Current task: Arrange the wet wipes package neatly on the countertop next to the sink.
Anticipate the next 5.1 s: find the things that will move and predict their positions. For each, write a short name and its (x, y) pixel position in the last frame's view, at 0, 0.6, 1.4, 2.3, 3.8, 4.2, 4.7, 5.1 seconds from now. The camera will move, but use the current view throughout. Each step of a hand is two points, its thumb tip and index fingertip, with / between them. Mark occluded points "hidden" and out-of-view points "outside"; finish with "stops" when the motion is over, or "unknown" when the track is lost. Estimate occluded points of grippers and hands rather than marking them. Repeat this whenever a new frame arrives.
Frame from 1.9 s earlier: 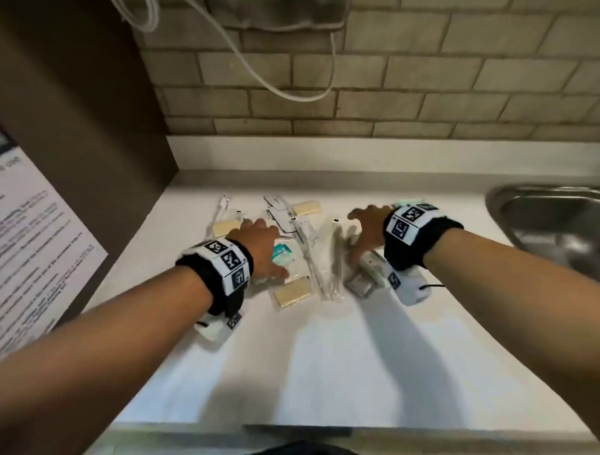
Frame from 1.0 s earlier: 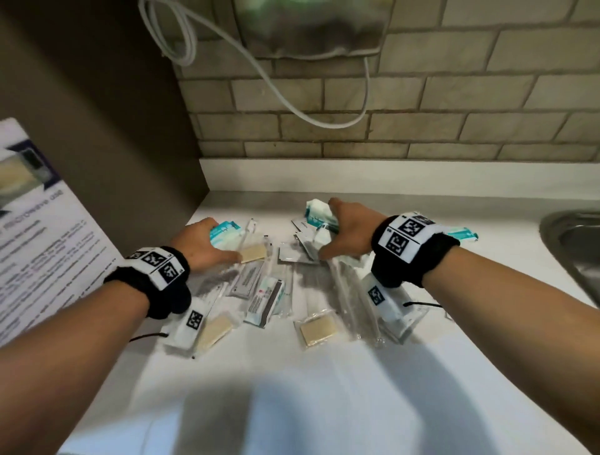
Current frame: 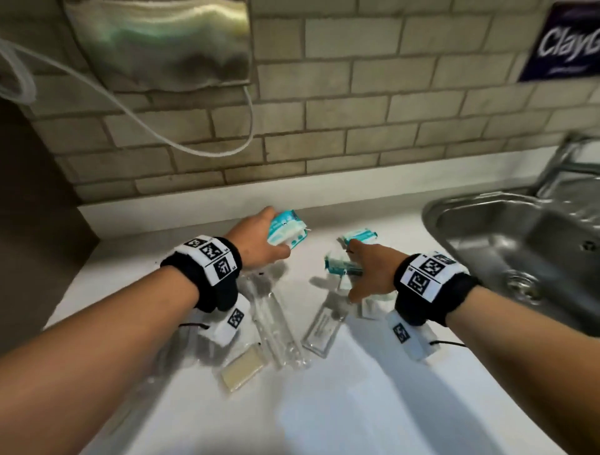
teal wet wipes pack: (342, 266) (374, 249) (357, 256) (358, 255) (390, 262) (389, 235) (385, 242) (393, 234)
teal wet wipes pack: (345, 281) (378, 261) (373, 268) (388, 263) (408, 266) (404, 248) stops
teal wet wipes pack: (285, 226) (339, 209) (331, 210) (307, 222) (334, 212) (330, 211) (325, 207) (327, 207)
teal wet wipes pack: (296, 239) (350, 229) (342, 232) (319, 243) (343, 236) (340, 233) stops
small white toothpaste sachet: (377, 308) (377, 308) (377, 308) (333, 315) (343, 299) stops
small white toothpaste sachet: hidden (351, 287) (351, 287) (307, 304) (307, 309) stops
left hand: (289, 249)/(278, 224) (349, 223)/(338, 214) (344, 227)/(324, 215) (321, 237)/(303, 221) (347, 226)/(332, 208) (343, 226)/(329, 212) (337, 221)/(324, 212) (340, 220)/(325, 212)
right hand: (347, 298)/(347, 256) (383, 270)/(374, 244) (376, 285)/(367, 253) (326, 308)/(320, 303) (383, 281)/(370, 265) (367, 237)/(367, 241) (370, 261)/(366, 255) (365, 248)/(358, 237)

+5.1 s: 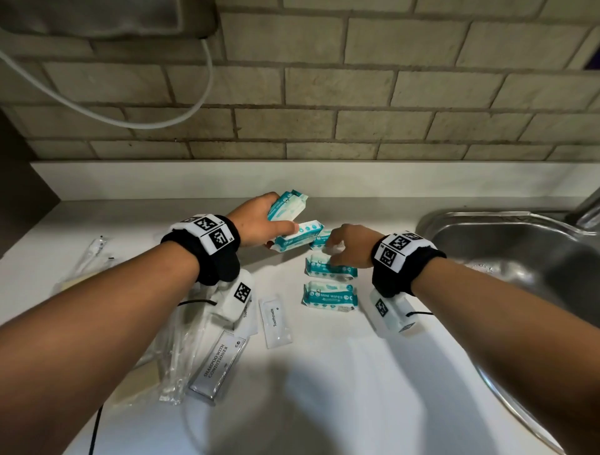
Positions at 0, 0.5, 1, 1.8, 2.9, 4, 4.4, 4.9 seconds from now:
teal wet wipes pack: (324, 240) (324, 240) (324, 240) (324, 240) (330, 254) (320, 253) (316, 257) (328, 257)
teal wet wipes pack: (330, 296) (330, 296) (330, 296) (330, 296) (330, 296) (333, 315) (336, 319) (336, 322)
teal wet wipes pack: (287, 206) (287, 207) (320, 213) (327, 233) (322, 235) (331, 240) stops
teal wet wipes pack: (298, 235) (313, 245) (330, 264) (333, 273) (332, 295) (324, 299) (326, 300) (333, 298)
left hand: (299, 225)/(287, 212) (302, 228)/(296, 199) (310, 211)/(311, 196) (332, 233)/(333, 223) (321, 251)/(308, 231) (316, 236)/(330, 231) (313, 237)/(327, 230) (310, 258)/(306, 240)
right hand: (330, 261)/(328, 244) (315, 237)/(318, 241) (336, 243)/(341, 255) (335, 250)/(343, 261) (327, 238)/(330, 229) (336, 323)/(309, 262) (338, 320)/(308, 263) (339, 253)/(341, 234)

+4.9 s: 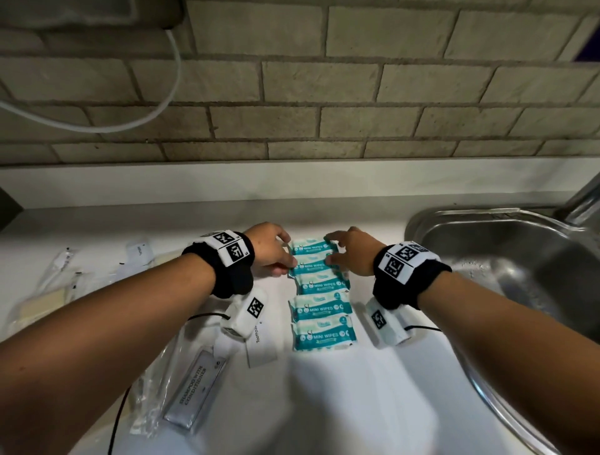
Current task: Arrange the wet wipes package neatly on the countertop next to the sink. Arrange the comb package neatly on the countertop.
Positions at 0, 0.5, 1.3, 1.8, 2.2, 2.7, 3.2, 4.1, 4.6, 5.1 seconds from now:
teal wet wipes pack: (320, 282) (320, 282) (317, 284) (316, 282) (315, 282) (314, 281) (303, 287) (299, 285) (311, 274) (322, 264)
teal wet wipes pack: (323, 334) (323, 334) (323, 334) (323, 334) (323, 334) (323, 334) (312, 335) (308, 334) (311, 342) (311, 342)
teal wet wipes pack: (321, 306) (321, 306) (319, 303) (318, 303) (318, 302) (317, 302) (308, 308) (304, 306) hidden hidden
white shampoo sachet: (195, 389) (195, 389) (195, 389) (195, 389) (195, 389) (195, 389) (195, 389) (195, 389) (195, 389) (190, 377)
small white toothpaste sachet: (261, 347) (261, 347) (261, 347) (261, 347) (261, 347) (261, 347) (261, 347) (261, 347) (261, 347) (224, 333)
left hand: (294, 265)/(290, 245) (299, 266)/(295, 247) (303, 317)/(294, 297) (305, 316)/(297, 293) (304, 315)/(298, 290) (304, 313)/(302, 288) (308, 279)/(304, 252) (305, 279)/(311, 258) (233, 309)/(231, 301) (207, 400)/(169, 390)
right hand: (326, 258)/(328, 237) (324, 261)/(326, 245) (333, 305)/(332, 281) (334, 305)/(325, 284) (335, 305)/(320, 285) (329, 305)/(328, 285) (316, 371)/(300, 315) (323, 353)/(298, 305) (283, 341)/(272, 305) (249, 344)/(241, 319)

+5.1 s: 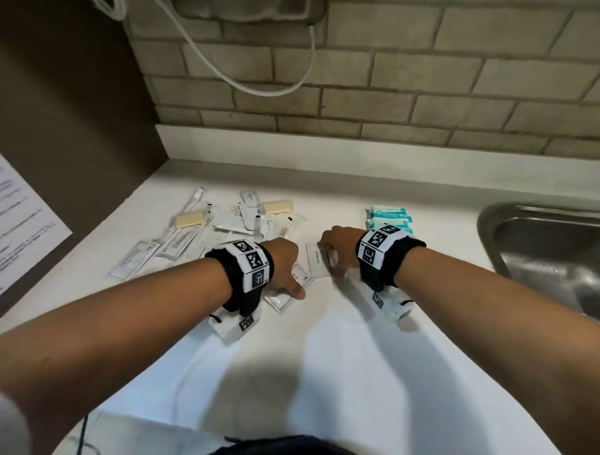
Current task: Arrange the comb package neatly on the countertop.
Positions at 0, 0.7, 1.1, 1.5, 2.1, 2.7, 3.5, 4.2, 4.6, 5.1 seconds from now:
white shampoo sachet: (287, 289) (257, 212) (253, 221) (250, 196) (194, 178) (167, 199) (179, 193) (168, 202) (158, 198) (85, 190)
white shampoo sachet: (232, 224) (232, 224) (232, 224) (232, 224) (232, 224) (227, 207) (216, 212) (188, 208) (182, 203) (108, 193)
white shampoo sachet: hidden hidden hidden hidden hidden hidden (218, 225) (228, 227) (177, 203) hidden
small white toothpaste sachet: (319, 260) (310, 251) (311, 258) (298, 269) (292, 267) (284, 265) stops
small white toothpaste sachet: (315, 272) (311, 278) (308, 280) stops
left hand: (306, 299)/(280, 285) (266, 205)/(274, 182) (269, 218)/(267, 195) (264, 192)/(268, 185) (198, 183)/(200, 160) (173, 199)/(181, 195) (181, 178)/(194, 182) (173, 203)/(175, 189) (158, 172)/(165, 188) (83, 175)/(92, 174)
right hand: (337, 271)/(330, 255) (315, 271)/(309, 239) (310, 273)/(324, 256) (316, 266)/(329, 252) (227, 231)/(238, 210) (226, 205)/(233, 201) (218, 195)/(219, 204) (222, 209)/(220, 214) (178, 197)/(182, 192) (166, 238)/(165, 238)

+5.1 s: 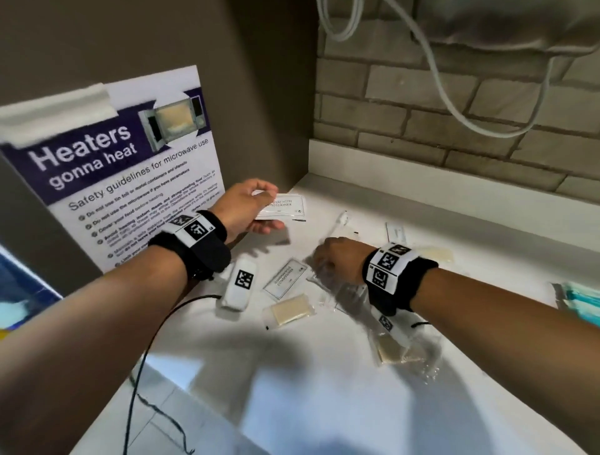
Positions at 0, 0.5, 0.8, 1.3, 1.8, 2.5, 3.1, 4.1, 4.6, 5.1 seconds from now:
white shampoo sachet: (281, 207) (282, 216) (286, 215) (281, 206) (270, 199) (273, 206) (309, 232) (514, 420) (538, 437) outside
white shampoo sachet: (281, 207) (283, 216) (286, 215) (281, 206) (270, 199) (274, 206) hidden hidden hidden hidden
white shampoo sachet: (328, 275) (328, 275) (324, 282) (311, 259) (286, 278) (280, 283) (318, 251) hidden hidden hidden
white shampoo sachet: (285, 279) (285, 279) (285, 279) (285, 279) (285, 279) (275, 287) (315, 255) hidden hidden hidden
left hand: (277, 190)/(280, 189) (278, 199)/(282, 198) (283, 203)/(286, 199) (271, 203)/(279, 189) (259, 197)/(266, 184) (261, 204)/(270, 190) (298, 226)/(311, 219) (515, 431)/(507, 407) outside/(522, 412) (530, 454)/(524, 443)
right hand: (325, 265)/(318, 262) (332, 270)/(322, 262) (327, 275)/(327, 270) (311, 256)/(310, 242) (298, 285)/(295, 256) (286, 284)/(279, 268) (317, 267)/(318, 250) (529, 452)/(525, 415) outside/(541, 421) outside

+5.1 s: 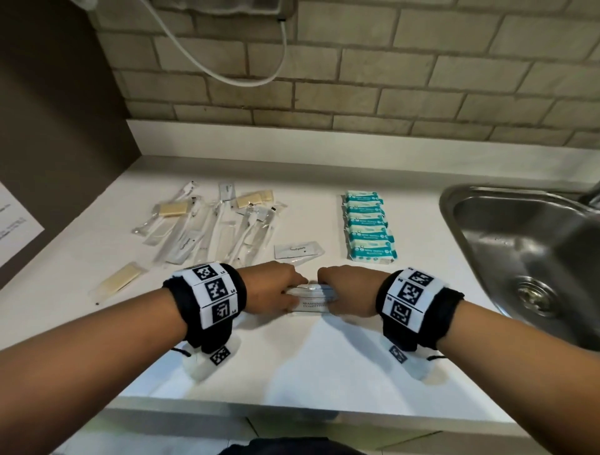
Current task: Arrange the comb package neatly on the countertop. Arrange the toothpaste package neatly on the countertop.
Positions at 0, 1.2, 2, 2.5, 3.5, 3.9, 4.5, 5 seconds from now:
white shampoo sachet: (311, 297) (319, 185) (316, 193) (317, 193) (318, 191) (318, 192) (315, 191) (312, 190)
left hand: (298, 300)/(301, 297) (308, 188)/(307, 180) (307, 194)/(306, 190) (310, 209)/(312, 187) (307, 206)/(309, 198) (305, 206)/(305, 200) (252, 163)/(245, 166) (240, 195)/(237, 190)
right hand: (325, 304)/(325, 293) (333, 193)/(326, 183) (325, 198)/(325, 188) (327, 220)/(325, 203) (333, 208)/(325, 197) (329, 210)/(321, 198) (293, 213)/(292, 194) (304, 259)/(302, 253)

